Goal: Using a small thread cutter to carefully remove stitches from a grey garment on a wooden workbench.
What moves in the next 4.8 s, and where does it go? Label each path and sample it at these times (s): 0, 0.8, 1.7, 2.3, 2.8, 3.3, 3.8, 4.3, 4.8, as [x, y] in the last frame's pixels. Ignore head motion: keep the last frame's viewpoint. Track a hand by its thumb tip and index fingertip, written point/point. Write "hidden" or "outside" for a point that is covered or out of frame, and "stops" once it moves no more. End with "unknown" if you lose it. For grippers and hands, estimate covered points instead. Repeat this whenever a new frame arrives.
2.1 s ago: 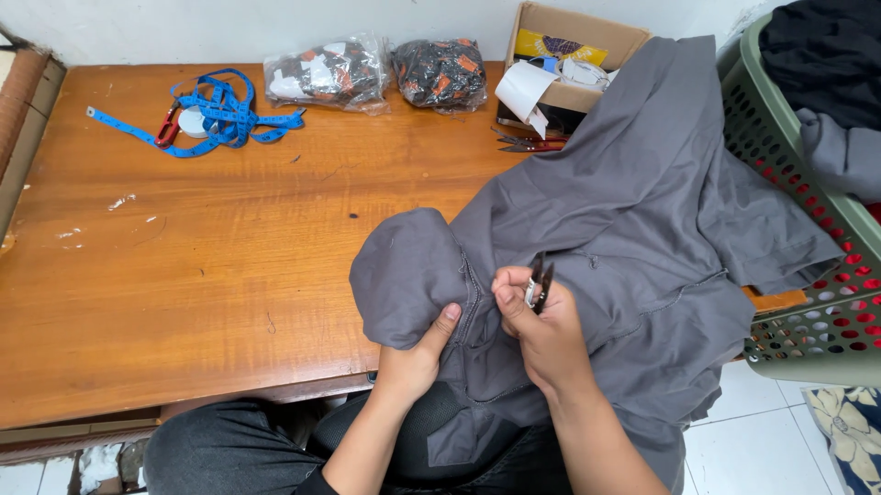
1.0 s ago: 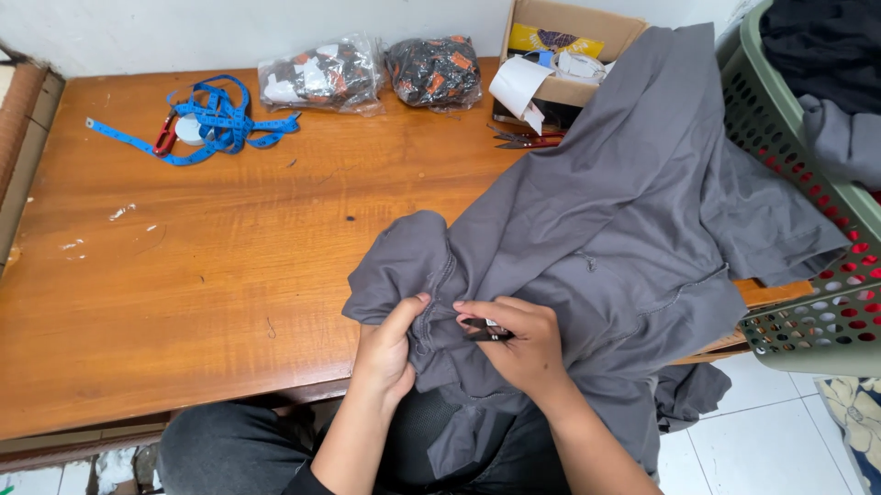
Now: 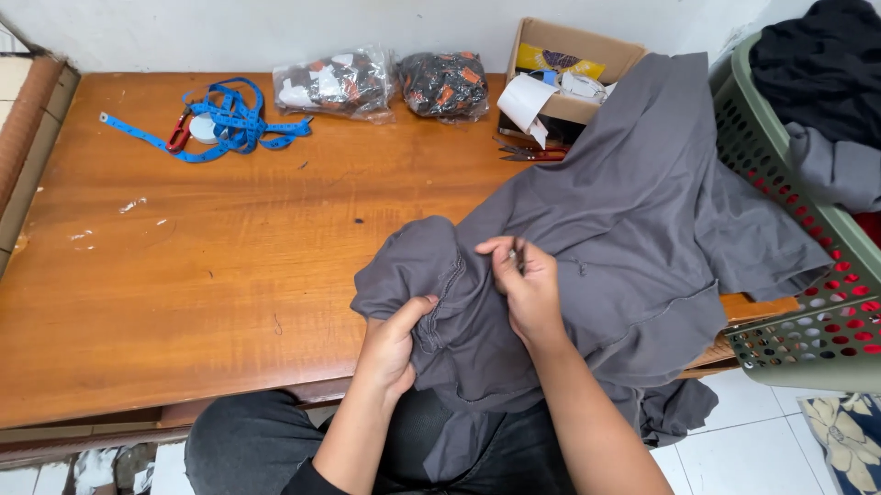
grey garment: [595, 258] [598, 264] [595, 263] [596, 255] [572, 216] stops
small black thread cutter: [515, 257] [496, 298] [503, 292] [524, 259] [489, 263] [452, 267] [452, 271] [469, 236] [475, 254]
left hand: [436, 296]/[425, 274] [440, 289]/[431, 264] [440, 285]/[425, 262] [442, 297]/[429, 267] [427, 279]/[426, 255] [432, 272]/[428, 255] [434, 272]/[425, 255] [428, 273]/[422, 255] [427, 270]/[420, 254]
right hand: [487, 253]/[481, 250] [446, 312]/[454, 286] [461, 296]/[465, 276] [527, 244]/[497, 259] [433, 227]/[480, 234] [440, 232]/[488, 251] [443, 231]/[489, 255] [470, 236]/[476, 248] [436, 266]/[432, 269]

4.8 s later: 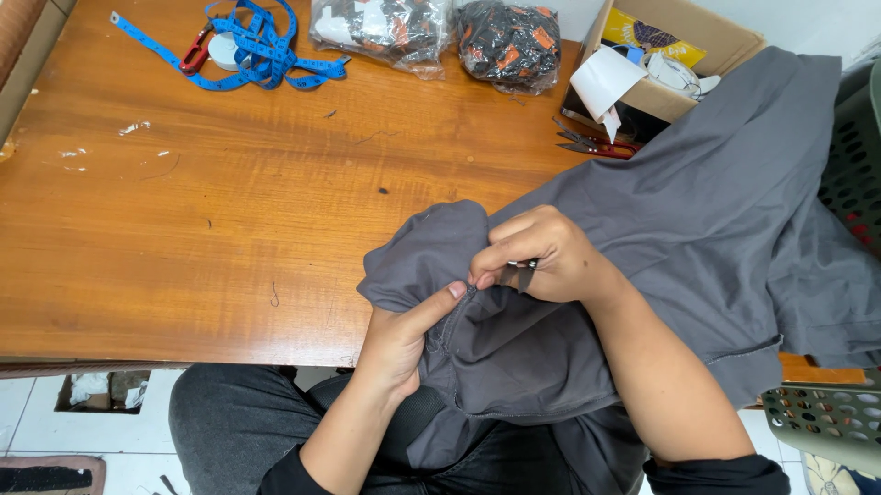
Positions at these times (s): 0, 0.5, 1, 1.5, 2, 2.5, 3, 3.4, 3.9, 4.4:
small black thread cutter: [520, 272] [525, 260] [541, 255] [519, 279] [506, 273] [547, 247] [518, 275] [530, 264] [527, 284] [537, 244]
right hand: [469, 277]/[463, 279] [482, 258]/[483, 272] [495, 265]/[495, 284] [472, 283]/[472, 293] [469, 266]/[470, 280] [508, 245]/[505, 266] [471, 288]/[476, 291] [474, 292]/[474, 276] [483, 312]/[483, 314] [480, 255]/[481, 252]

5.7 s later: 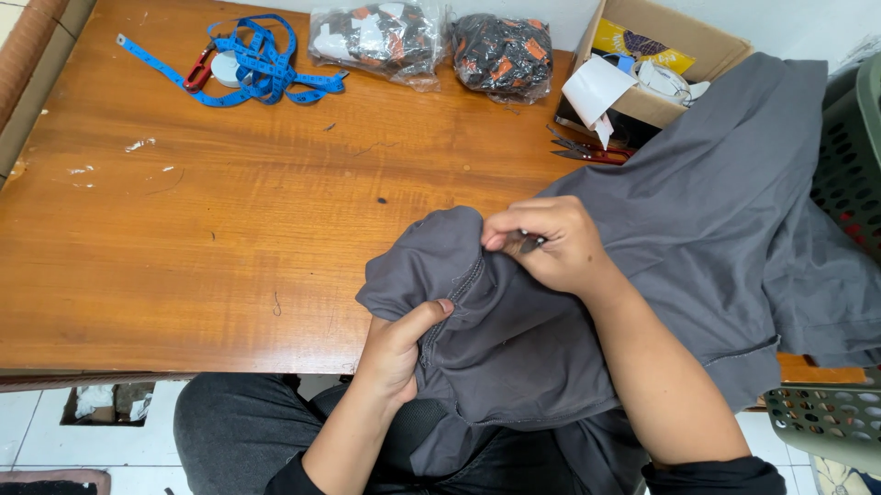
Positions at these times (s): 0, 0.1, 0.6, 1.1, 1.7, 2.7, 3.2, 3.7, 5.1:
small black thread cutter: [530, 241] [540, 228] [514, 266] [512, 254] [518, 259] [515, 283] [546, 237] [512, 277] [506, 274]
left hand: [446, 299]/[442, 263] [446, 299]/[441, 262] [450, 289]/[444, 256] [445, 291]/[439, 255] [444, 290]/[435, 252] [457, 285]/[447, 243] [452, 288]/[442, 247] [443, 278]/[436, 248] [359, 351]/[343, 382]
right hand: [479, 236]/[480, 242] [493, 227]/[491, 237] [468, 263]/[472, 264] [475, 256]/[472, 267] [465, 271]/[471, 257] [459, 293]/[462, 290] [501, 236]/[494, 243] [464, 269]/[460, 275] [467, 269]/[471, 276]

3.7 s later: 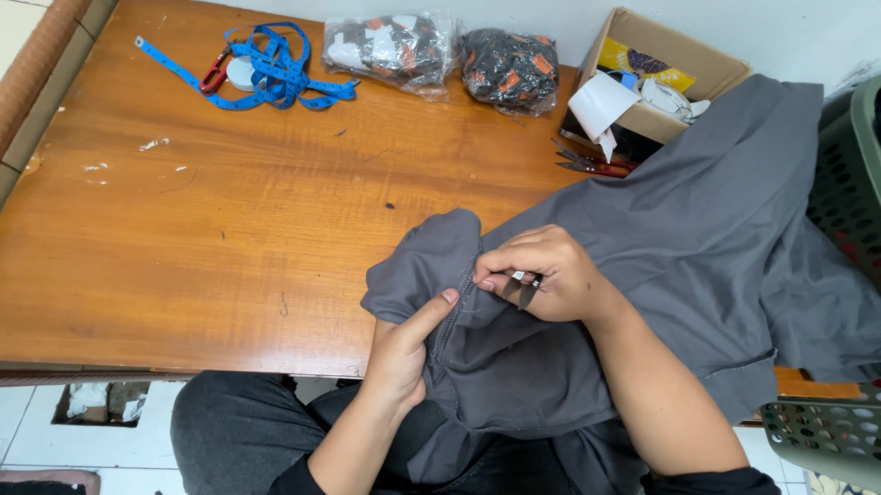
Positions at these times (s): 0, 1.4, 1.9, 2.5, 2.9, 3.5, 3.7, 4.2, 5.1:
grey garment: [641, 267] [651, 263] [657, 263] [636, 261] [627, 262] [621, 263] [621, 263] [626, 267] [631, 269]
small black thread cutter: [522, 283] [515, 281] [513, 283] [477, 260] [454, 272] [454, 273] [455, 273] [517, 247] [528, 257]
left hand: [452, 283]/[445, 254] [371, 351]/[354, 382] [473, 286]/[475, 282] [429, 256]/[436, 268] [433, 260]/[438, 268] [438, 262]/[442, 268] [439, 262]/[442, 270] [342, 265]/[375, 289] [452, 285]/[451, 294]
right hand: [475, 274]/[470, 280] [477, 274]/[480, 281] [474, 269]/[470, 278] [484, 225]/[522, 269] [465, 230]/[512, 274] [465, 231]/[502, 271] [468, 231]/[505, 271] [507, 268]/[515, 261] [469, 284]/[528, 275]

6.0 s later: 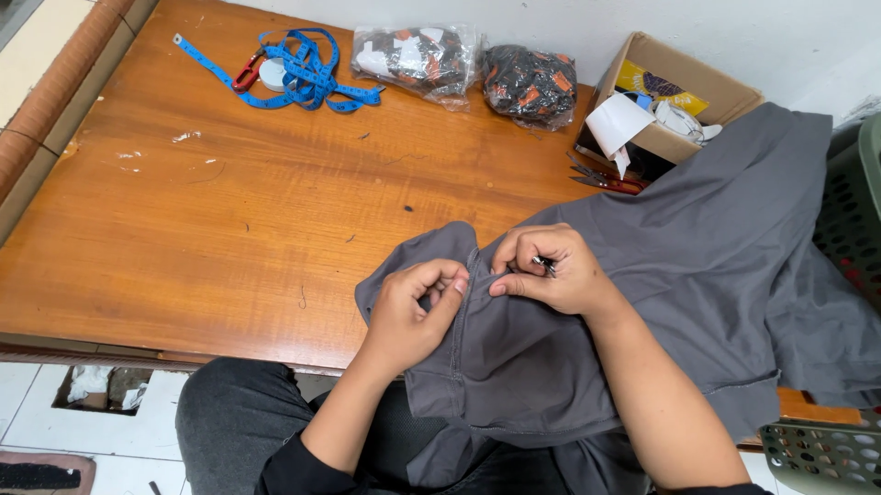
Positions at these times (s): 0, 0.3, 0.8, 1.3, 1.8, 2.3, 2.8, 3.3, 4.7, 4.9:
grey garment: [646, 275] [646, 274] [646, 274] [645, 275] [644, 275] [644, 275] [643, 275] [642, 276] [637, 266] [626, 267]
small black thread cutter: [544, 263] [545, 263] [515, 275] [486, 286] [485, 287] [483, 290] [482, 291] [479, 295] [494, 297] [489, 302]
left hand: [463, 281]/[467, 286] [449, 269]/[461, 282] [453, 274]/[457, 283] [461, 276]/[464, 289] [463, 278]/[466, 285] [464, 277]/[467, 284] [465, 278]/[468, 286] [461, 274]/[465, 280] [485, 323]/[488, 314] [482, 325]/[484, 316]
right hand: [484, 285]/[544, 280] [485, 285]/[544, 281] [514, 246]/[528, 276] [499, 250]/[533, 284] [494, 250]/[529, 290] [491, 251]/[529, 292] [490, 251]/[531, 293] [483, 256]/[526, 296] [500, 254]/[533, 283] [491, 259]/[528, 287]

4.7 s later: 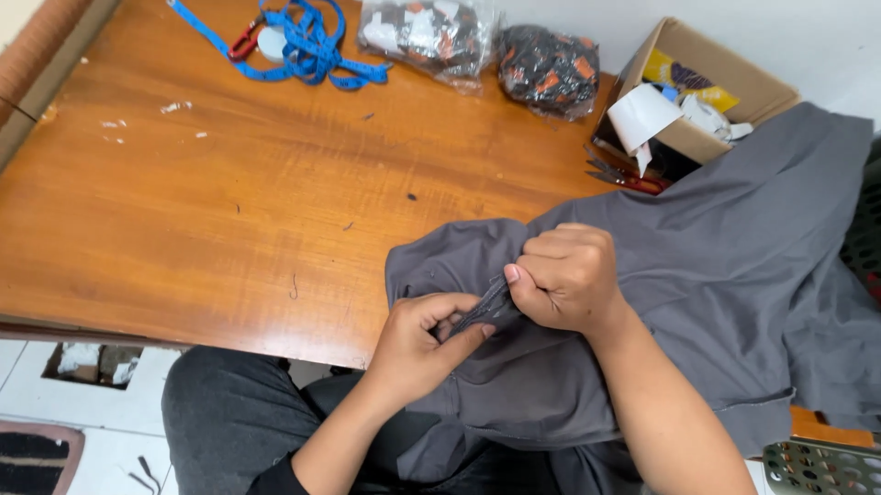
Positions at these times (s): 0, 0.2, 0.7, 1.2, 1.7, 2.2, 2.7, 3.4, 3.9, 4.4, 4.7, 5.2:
small black thread cutter: [501, 302] [495, 307] [495, 308] [496, 309] [494, 307] [494, 307] [492, 309] stops
right hand: [510, 256]/[544, 289] [500, 261]/[537, 293] [499, 258]/[536, 294] [500, 259]/[534, 296] [499, 257]/[533, 296] [499, 259]/[536, 297] [495, 260]/[537, 298] stops

